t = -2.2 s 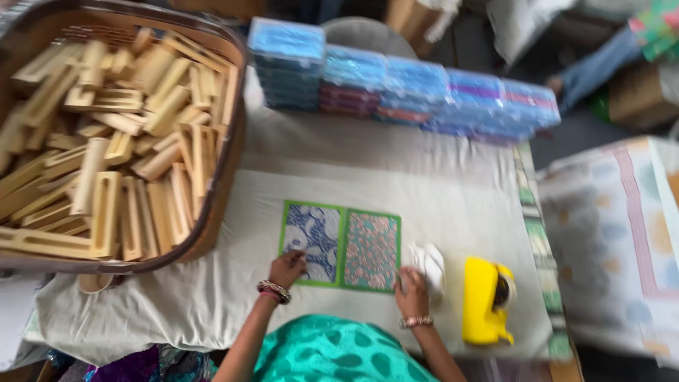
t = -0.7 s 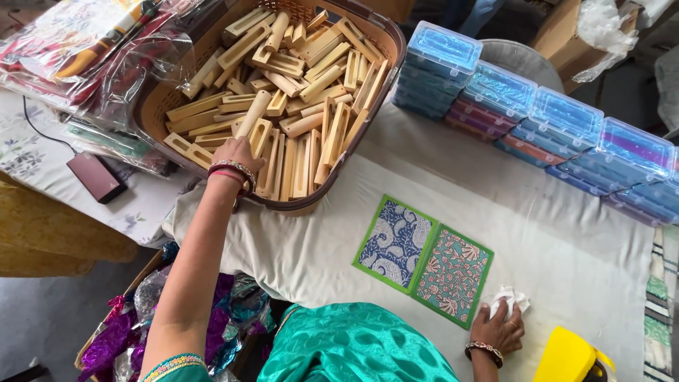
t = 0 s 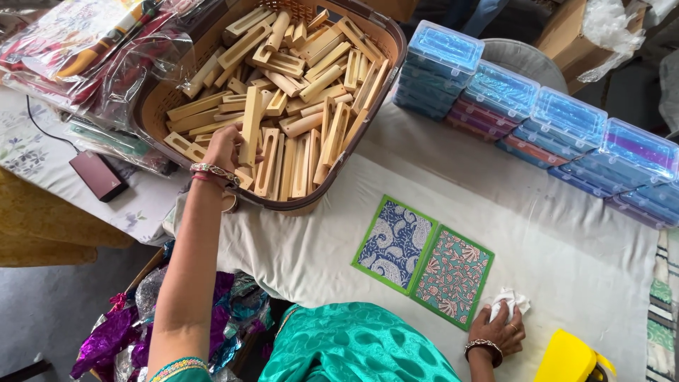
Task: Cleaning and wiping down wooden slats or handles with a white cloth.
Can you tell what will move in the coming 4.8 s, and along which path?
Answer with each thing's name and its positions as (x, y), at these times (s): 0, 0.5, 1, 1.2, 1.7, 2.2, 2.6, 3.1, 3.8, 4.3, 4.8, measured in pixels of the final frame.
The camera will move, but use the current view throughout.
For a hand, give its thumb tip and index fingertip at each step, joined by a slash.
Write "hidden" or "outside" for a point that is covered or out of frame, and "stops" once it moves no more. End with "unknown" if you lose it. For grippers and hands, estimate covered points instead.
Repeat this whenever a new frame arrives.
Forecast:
slotted wooden handle: hidden hidden (282, 142) (280, 142) (275, 123) (270, 107) (275, 118) (444, 241) (279, 121) (291, 126) (250, 85)
slotted wooden handle: (250, 125) (276, 145) (269, 131) (268, 130) (224, 99) (254, 106) (259, 115) (434, 226) (269, 112) (283, 123) (242, 87)
left hand: (242, 133)/(249, 127) (273, 177)/(255, 155) (272, 152)/(278, 142) (270, 151)/(278, 141) (240, 122)/(227, 117) (263, 132)/(245, 123) (264, 136)/(266, 125) (422, 245)/(435, 242) (272, 142)/(265, 124) (288, 151)/(281, 130) (252, 116)/(239, 101)

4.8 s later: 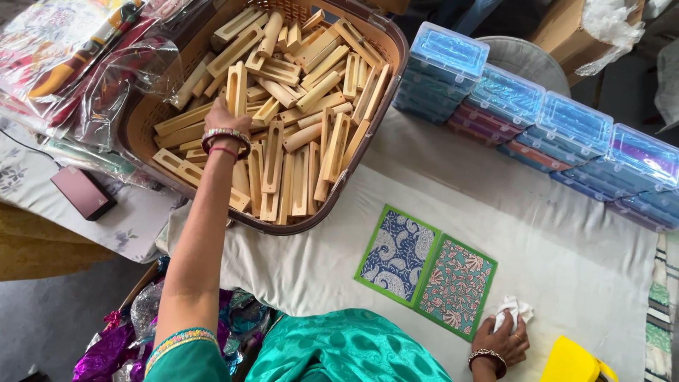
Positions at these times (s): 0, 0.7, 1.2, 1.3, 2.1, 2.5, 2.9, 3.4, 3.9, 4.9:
slotted wooden handle: (240, 92) (285, 90) (323, 124) (389, 167) (416, 265) stops
slotted wooden handle: (231, 93) (275, 87) (313, 119) (377, 161) (406, 255) (406, 255) (407, 244) (389, 230) (381, 227) (381, 227)
slotted wooden handle: hidden hidden (320, 99) (375, 152) (371, 210) (406, 228) (400, 224) (378, 210) (419, 252) (405, 236)
left hand: (243, 125)/(229, 108) (271, 112)/(264, 105) (304, 153)/(299, 152) (352, 195)/(353, 195) (376, 232)/(364, 221) (408, 247)/(398, 240) (391, 243)/(387, 230) (376, 227)/(371, 214) (413, 263)/(413, 246) (236, 151)/(223, 139)

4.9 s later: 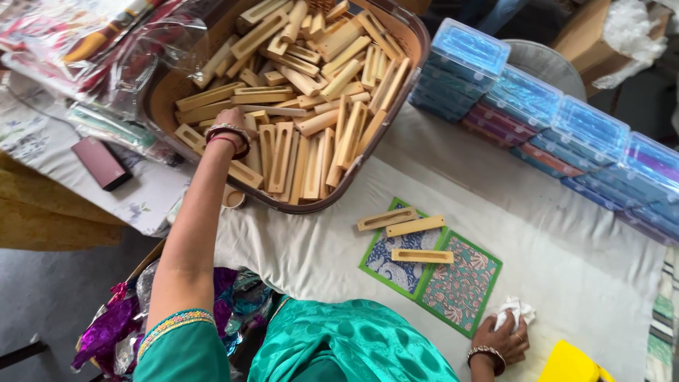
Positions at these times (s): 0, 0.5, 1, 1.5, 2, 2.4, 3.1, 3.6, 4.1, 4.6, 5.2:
white cloth: (515, 312) (514, 312) (514, 313) (514, 316) (510, 315) (427, 273) (427, 268) (449, 266) (442, 269) (445, 260) (462, 262)
slotted wooden handle: (422, 256) (422, 256) (422, 256) (422, 256) (431, 266) (443, 269) (439, 268) stops
rounded wooden handle: (251, 138) (332, 135) (378, 207) (382, 194) (373, 198) stops
left hand: (254, 135)/(242, 122) (295, 140)/(280, 119) (361, 216)/(355, 204) (364, 205)/(363, 186) (403, 277)/(405, 262) stops
right hand: (493, 317)/(506, 314) (491, 318)/(506, 313) (491, 318)/(506, 314) (490, 320)/(506, 314) (486, 322)/(500, 313) (421, 292)/(422, 273) (420, 279)/(421, 273) (428, 278)/(434, 269) (431, 281)/(432, 268) (432, 273)/(436, 257) (448, 271)/(449, 255)

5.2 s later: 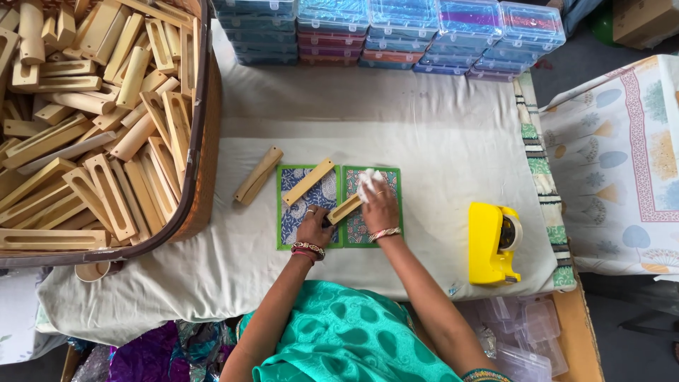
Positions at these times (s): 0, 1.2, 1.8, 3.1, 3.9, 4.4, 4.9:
white cloth: (369, 184) (328, 207) (330, 201) (333, 201) (332, 200) (358, 182) (374, 182)
left hand: (334, 228)/(328, 212) (330, 222)/(330, 216) (320, 207)/(329, 214) (321, 209)/(329, 217) (323, 214)/(328, 226) (333, 217)/(336, 223) (329, 225)/(328, 218)
right hand: (362, 199)/(356, 184) (336, 229)/(324, 214) (337, 226)/(326, 205) (344, 220)/(330, 203) (342, 224)/(328, 207) (360, 208)/(351, 190) (378, 205)/(371, 184)

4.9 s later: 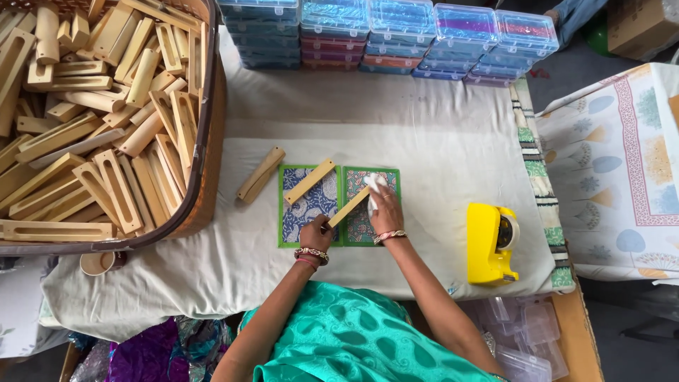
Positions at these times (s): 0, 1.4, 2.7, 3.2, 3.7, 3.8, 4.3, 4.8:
white cloth: (375, 186) (336, 214) (336, 199) (367, 206) (393, 202) (382, 200) (349, 206) (332, 216)
slotted wooden handle: (349, 207) (349, 205) (355, 204) (350, 208) (356, 200) (360, 203) (342, 212) (322, 226)
left hand: (330, 228)/(329, 221) (324, 224)/(325, 212) (330, 215)/(327, 202) (350, 215)/(346, 203) (361, 203)/(357, 185) (359, 208)/(357, 181) (339, 217)/(335, 198) (308, 220)/(309, 215)
right hand: (379, 208)/(371, 187) (339, 239)/(329, 222) (347, 223)/(335, 204) (368, 206)/(369, 192) (395, 203)/(399, 191) (388, 203)/(392, 186) (352, 205)/(352, 193) (339, 215)/(340, 204)

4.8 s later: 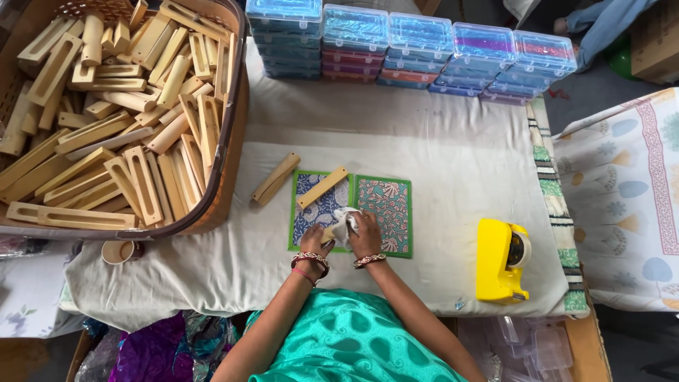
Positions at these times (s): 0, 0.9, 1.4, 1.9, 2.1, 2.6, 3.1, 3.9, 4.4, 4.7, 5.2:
white cloth: (343, 224) (393, 197) (343, 231) (387, 197) (386, 194) (386, 195) (365, 215) (381, 191) (344, 222) (371, 226) (379, 188)
slotted wooden handle: (332, 235) (369, 222) (350, 202) (365, 226) (363, 224) (366, 226) (352, 202) (368, 228) (353, 204) (349, 209) (359, 222)
left hand: (319, 227)/(320, 222) (353, 227)/(360, 221) (334, 218)/(344, 216) (353, 216)/(366, 235) (352, 215)/(359, 234) (358, 220)/(365, 221) (350, 215)/(354, 213) (359, 229)/(369, 246) (320, 205)/(343, 210) (336, 205)/(352, 217) (346, 214)/(357, 230)
right hand: (349, 224)/(351, 213) (396, 188)/(395, 183) (345, 247)/(343, 222) (389, 194)/(388, 184) (389, 197)/(390, 186) (390, 195)/(407, 178) (358, 224)/(368, 203) (383, 187)/(379, 186) (341, 241)/(342, 217) (365, 243)/(364, 227) (371, 208)/(374, 185)

